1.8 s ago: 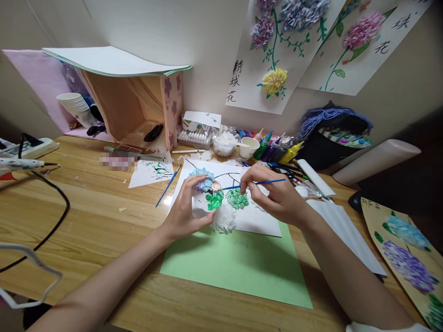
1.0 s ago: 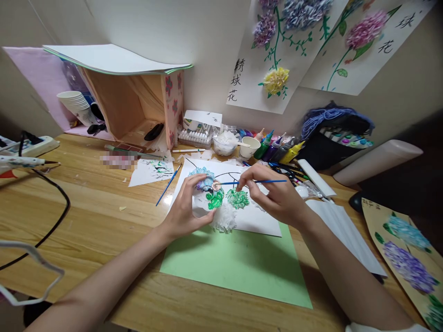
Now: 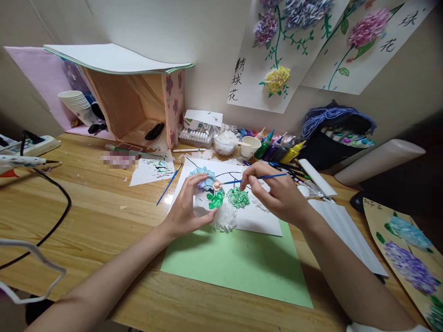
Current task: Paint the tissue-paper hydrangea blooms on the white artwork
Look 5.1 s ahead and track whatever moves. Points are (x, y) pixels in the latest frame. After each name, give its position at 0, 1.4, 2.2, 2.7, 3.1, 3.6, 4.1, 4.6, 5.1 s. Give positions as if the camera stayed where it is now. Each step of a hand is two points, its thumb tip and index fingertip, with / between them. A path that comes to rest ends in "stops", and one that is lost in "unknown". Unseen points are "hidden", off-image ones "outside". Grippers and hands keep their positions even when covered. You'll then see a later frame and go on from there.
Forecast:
blue paintbrush: (253, 179) (257, 178) (253, 182) (251, 184) (260, 177) (264, 166) (267, 171) (274, 166) (267, 171)
right hand: (247, 179)/(243, 189) (252, 177)/(247, 188) (249, 180)/(246, 191) (249, 180)/(246, 191) (256, 174)/(251, 187) (263, 155)/(254, 171) (264, 163)/(255, 175) (268, 160)/(261, 170) (263, 166)/(253, 175)

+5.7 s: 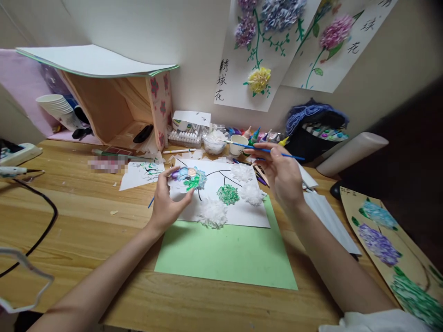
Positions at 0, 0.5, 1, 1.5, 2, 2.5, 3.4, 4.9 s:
blue paintbrush: (264, 150) (305, 176) (251, 186) (245, 186) (246, 184) (242, 185) (255, 186) (253, 188)
left hand: (193, 189)/(179, 168) (187, 183)/(169, 168) (189, 185)/(173, 168) (196, 191)/(182, 170) (197, 191)/(183, 171) (198, 192)/(185, 172) stops
right hand: (271, 149)/(256, 149) (308, 178)/(302, 173) (254, 182)/(247, 187) (246, 181)/(241, 186) (244, 182)/(239, 186) (243, 182)/(237, 185) (253, 184)/(242, 188) (251, 188)/(241, 190)

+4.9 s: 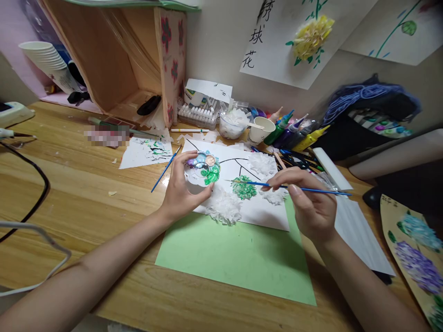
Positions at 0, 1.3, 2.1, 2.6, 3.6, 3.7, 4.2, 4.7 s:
blue paintbrush: (289, 187) (276, 195) (267, 195) (267, 195) (264, 200) (265, 199) (290, 153) (251, 153)
right hand: (286, 186)/(270, 188) (276, 193)/(263, 199) (265, 197)/(254, 198) (265, 196)/(253, 197) (262, 201)/(249, 202) (263, 201)/(249, 200) (288, 150)/(269, 159) (251, 149)/(241, 161)

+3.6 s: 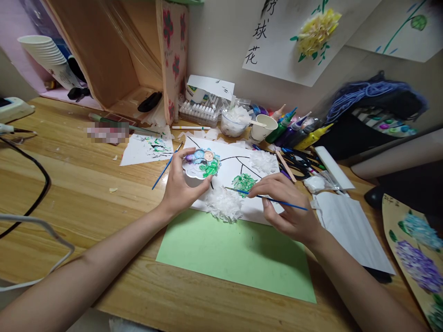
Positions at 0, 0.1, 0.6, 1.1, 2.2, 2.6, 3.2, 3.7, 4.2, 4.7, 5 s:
blue paintbrush: (266, 198) (267, 196) (295, 150) (254, 150) (239, 163) (242, 161) (239, 165) (240, 164) (254, 150) (266, 148) (259, 157)
right hand: (264, 199)/(250, 199) (265, 199)/(251, 198) (292, 147)/(273, 156) (254, 146)/(244, 158) (233, 156)/(237, 173) (237, 153)/(238, 170) (235, 157)/(237, 174) (236, 156)/(237, 172) (253, 144)/(239, 159) (264, 139)/(247, 151) (258, 143)/(251, 167)

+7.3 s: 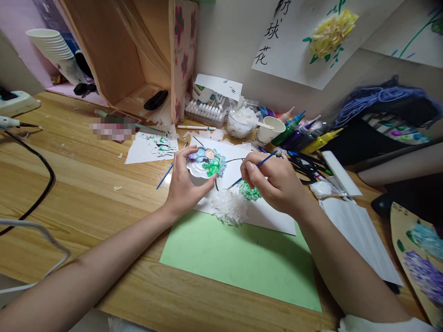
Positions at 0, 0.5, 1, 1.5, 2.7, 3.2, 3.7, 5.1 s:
blue paintbrush: (252, 171) (261, 167) (254, 172) (257, 171) (264, 157) (283, 142) (315, 133) (289, 180)
small flower-shaped paint palette: (204, 163) (204, 164) (204, 163) (205, 163) (207, 166) (192, 155) (177, 178) (176, 179)
left hand: (214, 175)/(201, 150) (213, 175)/(200, 151) (214, 175)/(201, 151) (214, 176)/(201, 151) (215, 178)/(203, 150) (200, 167)/(182, 138) (180, 190)/(174, 160) (212, 191)/(202, 208)
right hand: (246, 165)/(250, 183) (253, 162)/(254, 183) (248, 166)/(253, 187) (249, 166)/(252, 186) (263, 153)/(250, 164) (282, 140)/(264, 145) (318, 128)/(301, 132) (293, 169)/(273, 189)

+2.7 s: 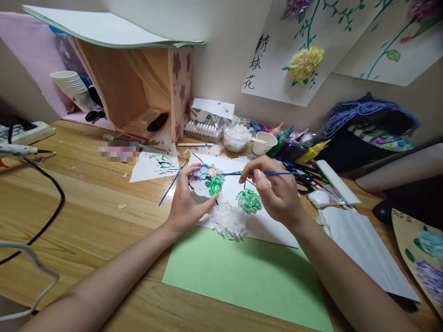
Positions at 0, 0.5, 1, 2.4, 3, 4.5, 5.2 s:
blue paintbrush: (255, 173) (270, 161) (297, 151) (282, 193) (284, 198) (211, 185) (254, 181)
small flower-shaped paint palette: (206, 182) (192, 172) (178, 194) stops
left hand: (215, 193)/(202, 168) (200, 184)/(183, 158) (182, 206)/(176, 177) (212, 205)/(204, 223) (212, 206)/(204, 221) (211, 210)/(209, 222) (208, 206)/(205, 223)
right hand: (254, 170)/(244, 180) (269, 159)/(254, 163) (299, 147)/(285, 151) (283, 184)/(269, 202) (281, 189)/(268, 209) (210, 182)/(206, 192) (254, 169)/(245, 191)

